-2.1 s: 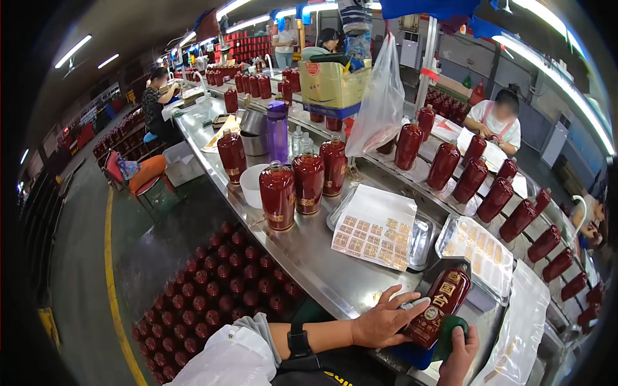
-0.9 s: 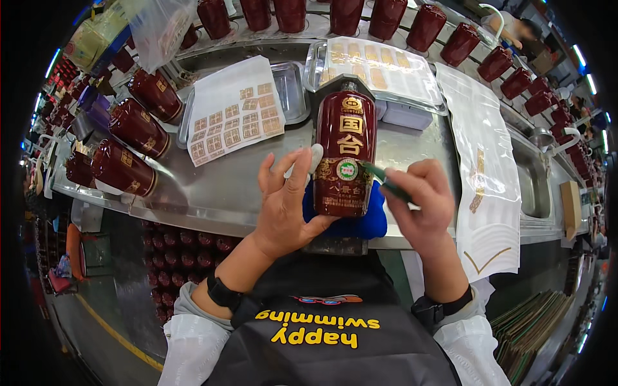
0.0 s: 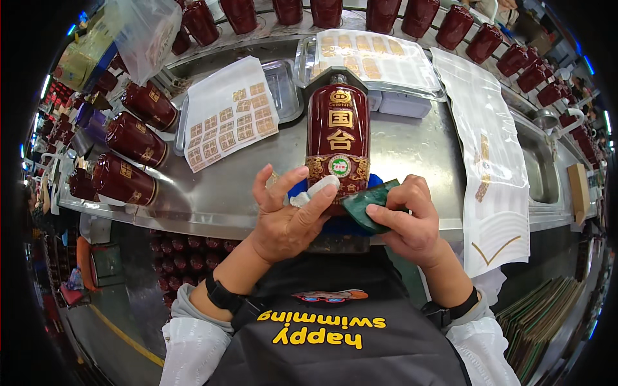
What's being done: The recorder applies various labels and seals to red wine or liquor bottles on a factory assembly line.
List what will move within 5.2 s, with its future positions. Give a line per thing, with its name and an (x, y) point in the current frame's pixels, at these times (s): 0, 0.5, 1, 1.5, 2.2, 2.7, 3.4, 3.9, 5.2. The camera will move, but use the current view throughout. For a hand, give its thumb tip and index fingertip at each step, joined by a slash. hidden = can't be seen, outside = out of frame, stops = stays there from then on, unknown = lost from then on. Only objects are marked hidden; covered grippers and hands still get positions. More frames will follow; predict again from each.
green plastic scraper: (369, 206) (352, 227) (377, 194) (377, 194) (357, 186) (351, 211) (385, 174) (382, 188) (380, 173)
left hand: (320, 211)/(334, 187) (311, 196)/(292, 164) (321, 190)/(303, 152) (316, 219)/(324, 190) (331, 208)/(293, 148) (335, 208)/(304, 150) (351, 210)/(329, 160) (351, 207)/(306, 147) (349, 208)/(314, 143)
right hand: (381, 231)/(373, 210) (375, 231)/(365, 219) (379, 180)/(377, 177) (378, 181)/(378, 176) (374, 209)/(369, 186) (367, 207)/(354, 183) (384, 164)/(388, 165) (373, 188)/(366, 165) (384, 158)/(380, 159)

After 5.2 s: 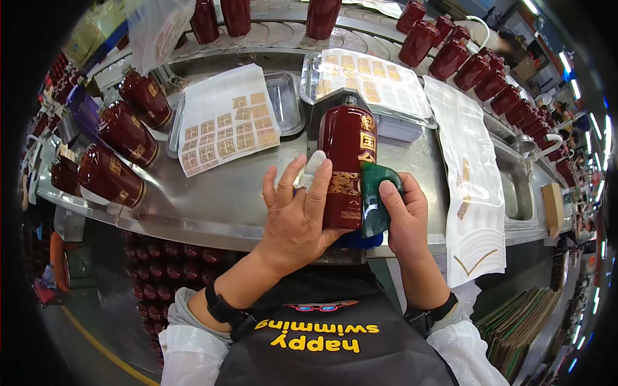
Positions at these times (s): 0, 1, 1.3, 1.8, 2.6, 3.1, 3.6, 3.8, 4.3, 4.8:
dark red liquor bottle with gold labels: (347, 164) (342, 168) (343, 165) (339, 165) (335, 163) (338, 164) (333, 156) (348, 160) (342, 165) (342, 165)
left hand: (345, 227)/(322, 163) (343, 170)/(345, 127) (340, 178)/(328, 119) (341, 224)/(342, 180) (329, 226)/(318, 175) (334, 225)/(326, 174) (321, 211)/(362, 184) (345, 217)/(375, 195) (420, 274)/(430, 267) (419, 263)/(426, 257)
right hand: (383, 182)/(378, 183) (376, 191)/(371, 191) (380, 185)/(376, 185) (383, 190)/(380, 188) (382, 187)/(378, 186) (379, 192)/(375, 189) (473, 246)/(472, 231) (464, 281)/(473, 266) (436, 287)/(449, 280) (497, 275)/(496, 275)

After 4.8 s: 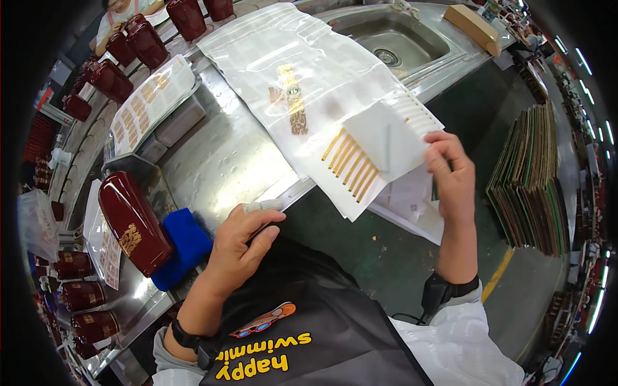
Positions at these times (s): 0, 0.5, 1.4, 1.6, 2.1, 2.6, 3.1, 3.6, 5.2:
dark red liquor bottle with gold labels: (133, 222) (133, 222) (133, 222) (133, 222) (133, 222) (133, 222) (132, 221) (135, 220) (148, 205)
green plastic scraper: hidden hidden (410, 177) (411, 172) (403, 179) (320, 182) (196, 192) (181, 205) hidden
white decal backing sheet: (391, 137) (417, 113) hidden hidden hidden hidden hidden hidden hidden
thin gold decal strip: (368, 186) (368, 186) (389, 163) (386, 174) (380, 187) (344, 189) (187, 233) (173, 240) hidden
left hand: (276, 232)/(281, 218) (251, 240)/(258, 226) (245, 246)/(251, 235) (244, 247)/(250, 235) (234, 248)/(240, 237) (159, 282)/(139, 267) (170, 265)/(131, 249) (176, 257)/(128, 237) (185, 235)/(135, 220)
right hand: (430, 154)/(430, 155) (419, 139)/(429, 129) (400, 190)/(387, 174) (398, 188)/(387, 173) (387, 194)/(382, 184) (356, 186)/(357, 185) (203, 223)/(200, 223) (187, 233)/(182, 234) (182, 216)/(181, 217)

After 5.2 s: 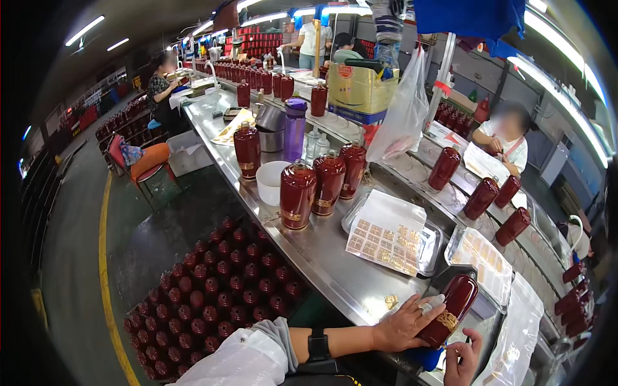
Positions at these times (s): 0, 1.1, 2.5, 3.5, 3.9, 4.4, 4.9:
left hand: (429, 344)/(443, 302) (431, 344)/(441, 302) (425, 341)/(436, 298) (423, 337)/(433, 294) (422, 338)/(433, 295) (414, 337)/(424, 287) (413, 339)/(436, 305)
right hand: (452, 346)/(451, 345) (454, 339)/(452, 339) (451, 334)/(450, 336) (448, 332)/(447, 332) (445, 334)/(446, 334) (439, 343)/(443, 338) (446, 341)/(450, 340)

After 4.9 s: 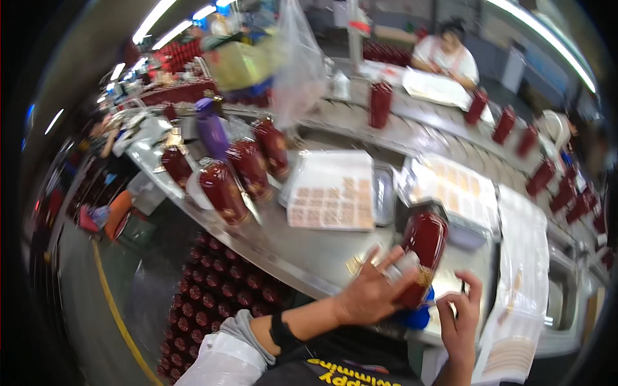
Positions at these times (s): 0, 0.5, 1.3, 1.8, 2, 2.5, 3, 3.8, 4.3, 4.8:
green plastic scraper: hidden hidden hidden hidden (436, 290) (439, 299) (442, 304) (443, 305) (440, 311) (448, 309)
thin gold decal strip: (431, 304) (420, 297) (412, 301) (407, 303) (400, 297) (403, 301) (403, 302) (406, 303) (408, 305) (412, 306)
left hand: (402, 306)/(412, 267) (403, 300)/(402, 254) (408, 302)/(400, 296) (394, 300)/(390, 294) (386, 291)/(381, 287) (383, 294)/(376, 291) (383, 293)/(375, 290) (393, 294)/(379, 273) stops
right hand: (439, 303)/(442, 301) (430, 298)/(431, 296) (419, 303)/(426, 303) (412, 311)/(417, 307) (410, 308)/(416, 305) (419, 309)/(422, 310) (421, 311)/(426, 311) (423, 311)/(428, 311) (424, 314)/(427, 314) (426, 320)/(436, 317)

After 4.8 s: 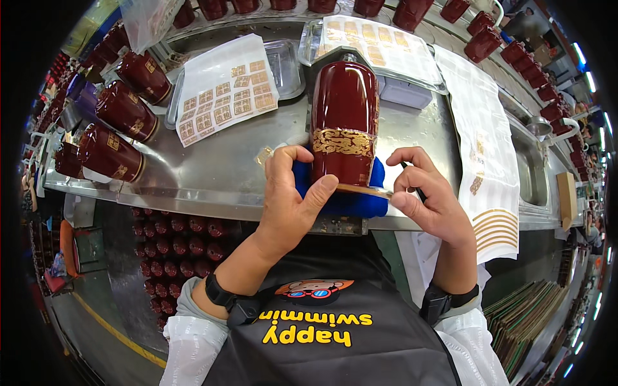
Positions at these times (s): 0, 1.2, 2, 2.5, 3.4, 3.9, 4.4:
green plastic scraper: (415, 185) (411, 190) (408, 190) (414, 191) (424, 195) (422, 193) (417, 192)
left hand: (333, 180)/(307, 156) (321, 212)/(330, 215) (339, 199)/(352, 199) (321, 197)/(319, 188) (320, 210)/(332, 212) (333, 206)/(342, 210) (328, 207)/(335, 213)
right hand: (389, 205)/(402, 199) (390, 202)/(397, 199) (387, 199)/(392, 198) (392, 202)/(395, 200) (403, 205)/(409, 203) (401, 203)/(407, 201) (397, 201)/(403, 199)

